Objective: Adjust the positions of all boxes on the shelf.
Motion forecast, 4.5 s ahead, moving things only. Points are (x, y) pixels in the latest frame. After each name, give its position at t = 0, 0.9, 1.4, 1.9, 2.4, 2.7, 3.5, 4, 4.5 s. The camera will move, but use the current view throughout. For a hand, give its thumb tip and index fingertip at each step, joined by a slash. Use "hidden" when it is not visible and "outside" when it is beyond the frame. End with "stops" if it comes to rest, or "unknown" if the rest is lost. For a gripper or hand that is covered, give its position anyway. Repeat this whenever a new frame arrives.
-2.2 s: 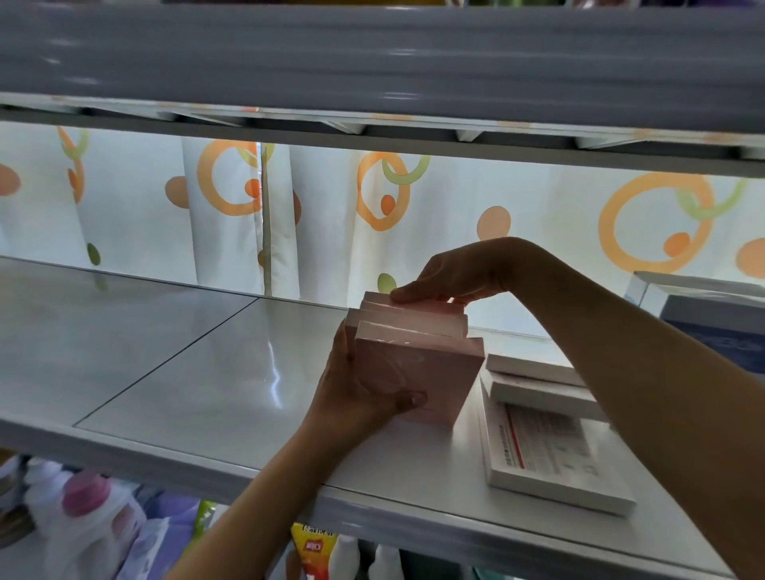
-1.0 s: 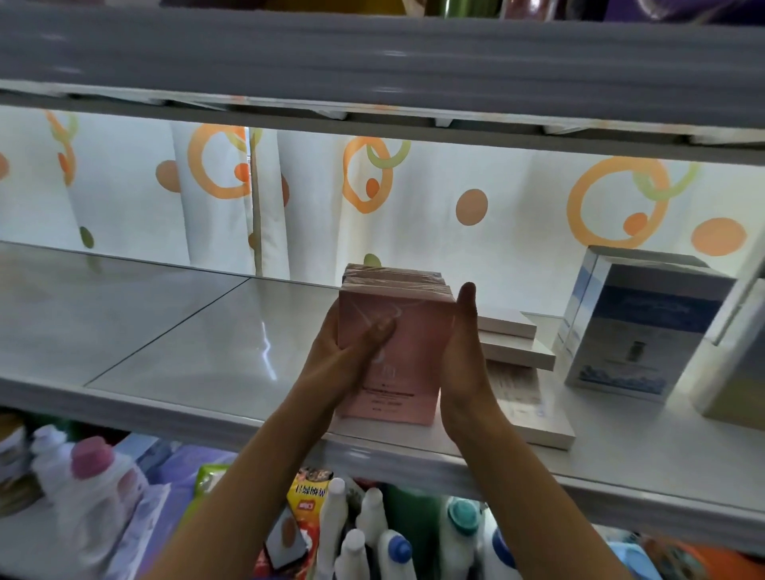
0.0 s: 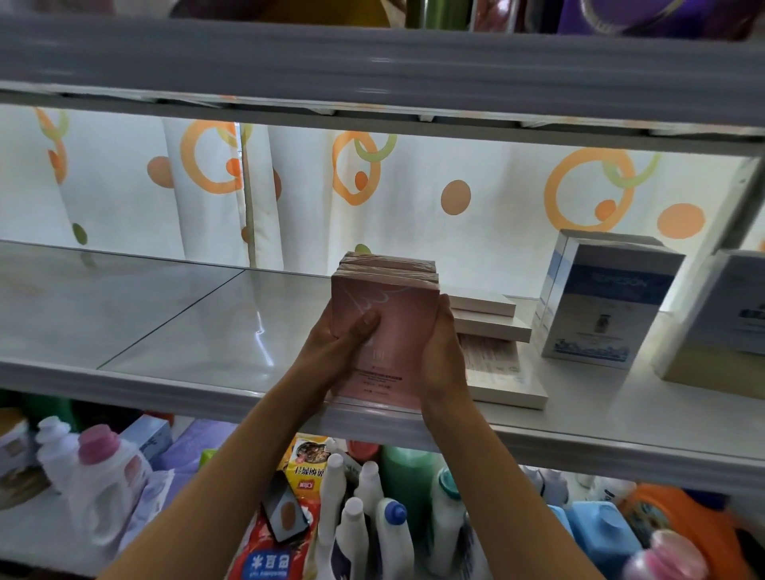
stack of pink boxes: (382, 335) (383, 341) (420, 340) stops
stack of white boxes with red and navy lines: (495, 353) (495, 353) (495, 353) (492, 363) (485, 358) (492, 351) (526, 339) (522, 332) (520, 335)
left hand: (378, 309)/(373, 298) (376, 292)/(315, 241) (436, 268)/(372, 187) (524, 346)/(527, 283) (511, 345)/(498, 309) (512, 340)/(503, 313) (567, 276)/(560, 270) (587, 286)/(545, 301) (524, 303)/(542, 281)
right hand: (441, 297)/(396, 297) (459, 297)/(445, 296) (488, 342)/(498, 324) (498, 411)/(533, 353) (509, 394)/(516, 360) (522, 382)/(531, 350) (584, 304)/(575, 308) (568, 292)/(562, 306) (602, 309)/(602, 297)

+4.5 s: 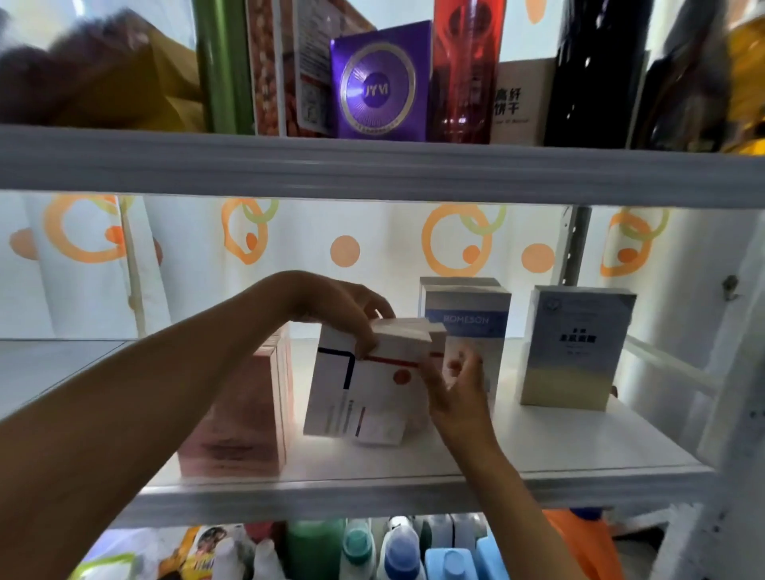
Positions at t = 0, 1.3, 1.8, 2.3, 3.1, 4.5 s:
stack of white boxes with red and navy lines: (371, 383) (389, 399) (364, 401) (360, 402) stops
left hand: (367, 353)/(391, 328) (368, 415)/(349, 391) (331, 413)/(329, 397) (324, 418)/(323, 400) (326, 459)/(294, 425) (351, 468)/(324, 419)
right hand: (419, 354)/(442, 337) (447, 365)/(408, 381) (418, 364)/(378, 377) (417, 366)/(378, 383) (417, 371)/(379, 386) (415, 374)/(383, 380)

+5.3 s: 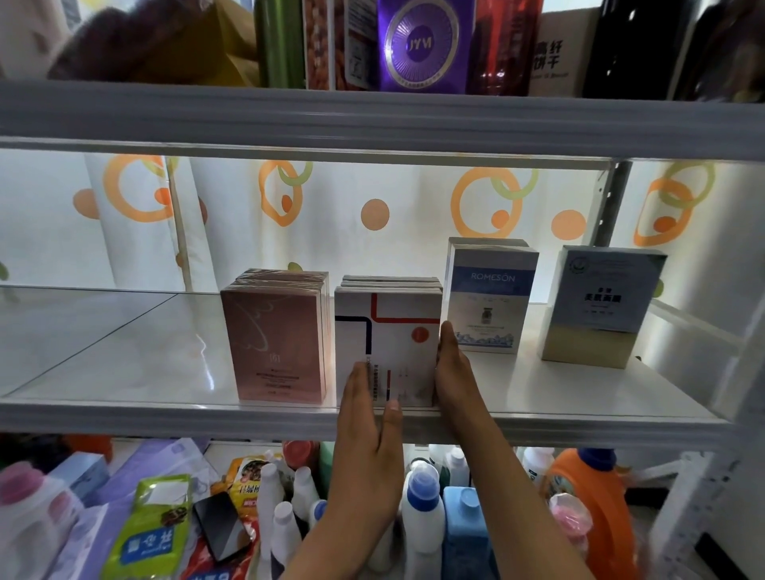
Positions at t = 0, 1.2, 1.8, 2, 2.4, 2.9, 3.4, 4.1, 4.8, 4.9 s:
stack of white boxes with red and navy lines: (386, 343) (388, 345) (404, 350) stops
blue and white Romeson boxes: (489, 297) (489, 297) (489, 297) (488, 296) (482, 297) (488, 307) (502, 326) (501, 334) stops
left hand: (390, 395)/(362, 355) (406, 392)/(384, 351) (505, 262)/(499, 247) (502, 271)/(486, 234) (518, 282)/(493, 244) (514, 292)/(494, 265) (527, 298)/(502, 276) (530, 314)/(516, 281) (551, 295)/(531, 253) (533, 309)/(511, 217)
right hand: (442, 322)/(413, 326) (456, 327)/(441, 330) (501, 336)/(505, 331) (503, 334)/(509, 323) (522, 340)/(525, 334) (542, 344)/(542, 332) (503, 357)/(521, 327) (496, 366)/(507, 336) stops

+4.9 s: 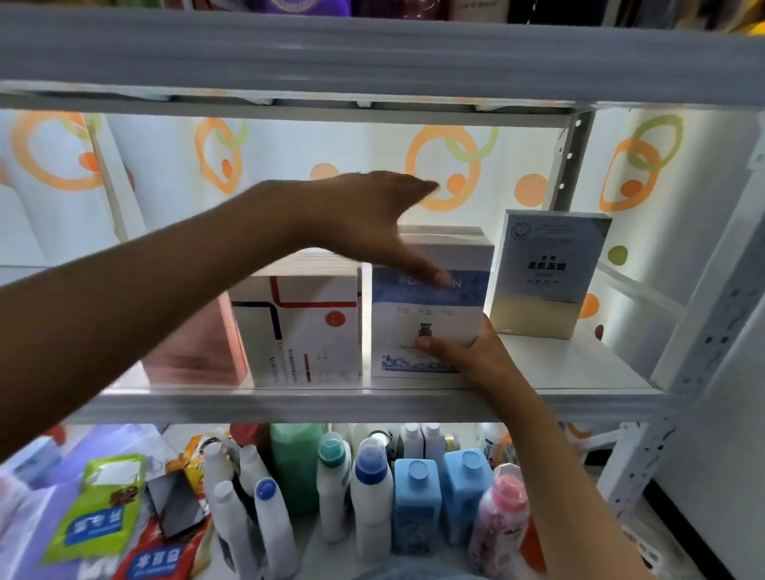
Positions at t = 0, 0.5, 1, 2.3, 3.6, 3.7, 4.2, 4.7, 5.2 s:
stack of white boxes with red and navy lines: (299, 325) (299, 324) (301, 322) (304, 314) (302, 312) (292, 313) (302, 309) (305, 309) (308, 309)
blue and white Romeson boxes: (430, 305) (427, 304) (410, 306) stops
left hand: (443, 279)/(433, 176) (344, 314)/(333, 281) (344, 305)/(335, 243) (188, 266)/(183, 244) (247, 401)/(246, 339) (267, 405)/(238, 335) (275, 391)/(255, 329) (282, 378)/(270, 325) (281, 372)/(267, 318)
right hand: (415, 339)/(443, 306) (415, 338)/(442, 308) (458, 328)/(479, 330) (306, 374)/(345, 341) (313, 377)/(354, 337) (312, 376)/(357, 332) (300, 377)/(338, 329) (298, 378)/(341, 327) (307, 383)/(355, 329)

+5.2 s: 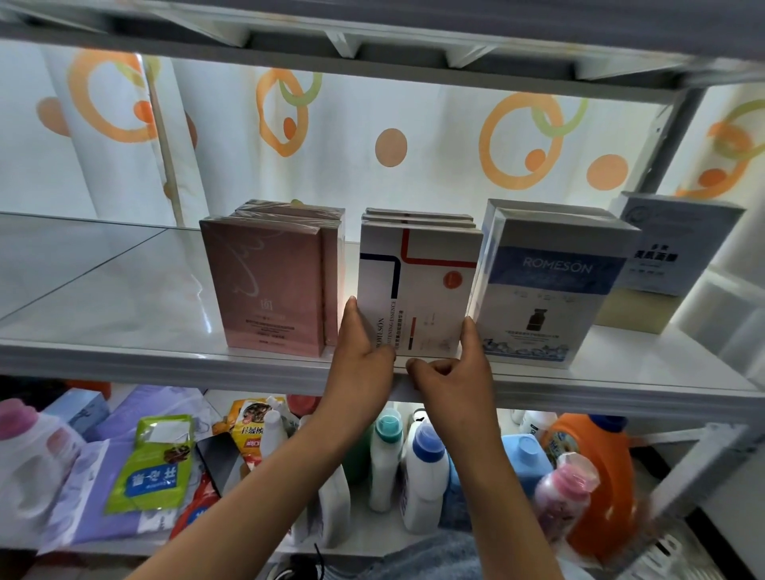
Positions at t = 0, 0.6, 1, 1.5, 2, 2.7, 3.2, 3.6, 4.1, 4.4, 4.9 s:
left hand: (384, 349)/(367, 292) (381, 339)/(363, 291) (389, 344)/(354, 300) (386, 321)/(354, 290) (387, 301)/(367, 285) (390, 316)/(368, 290) (396, 318)/(376, 293) (390, 327)/(381, 296) (386, 326)/(379, 297) (386, 326)/(376, 296) (387, 330)/(371, 298)
right hand: (411, 362)/(457, 309) (438, 375)/(465, 333) (441, 351)/(459, 327) (444, 302)/(447, 275) (406, 284)/(402, 248) (395, 273)/(397, 242) (402, 275)/(402, 241) (402, 275)/(398, 236) (396, 273)/(392, 232) stops

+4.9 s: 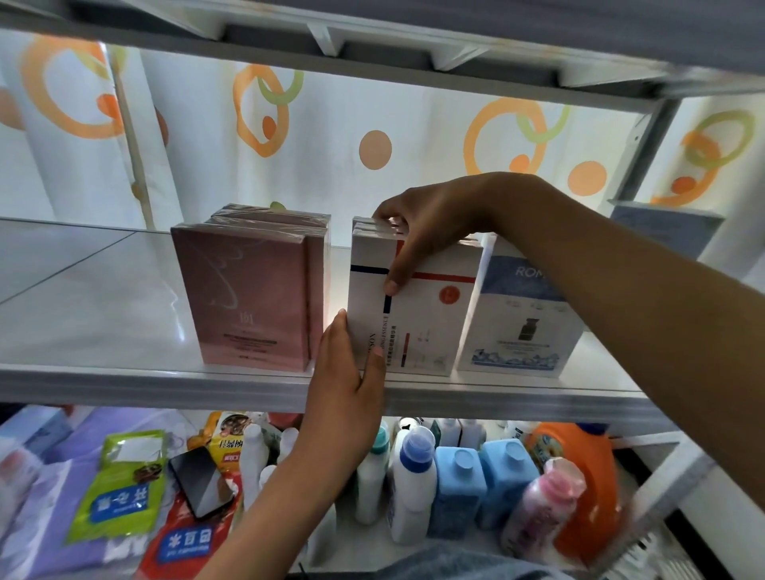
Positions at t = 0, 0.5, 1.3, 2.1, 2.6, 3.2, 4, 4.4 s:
stack of pink boxes: (249, 293) (249, 293) (257, 293) (276, 294) (282, 297) (282, 296) (244, 295) (244, 295)
left hand: (377, 342)/(359, 308) (376, 343)/(355, 310) (258, 318)/(240, 289) (262, 317)/(210, 282) (272, 318)/(213, 280) (247, 304)/(178, 263) (382, 222)/(328, 126) (755, 276)/(733, 174)
right hand: (386, 288)/(380, 245) (350, 247)/(364, 200) (232, 219)/(270, 187) (211, 199)/(269, 215) (184, 198)/(259, 236) (181, 195)/(245, 207) (403, 174)/(392, 155) (694, 246)/(676, 229)

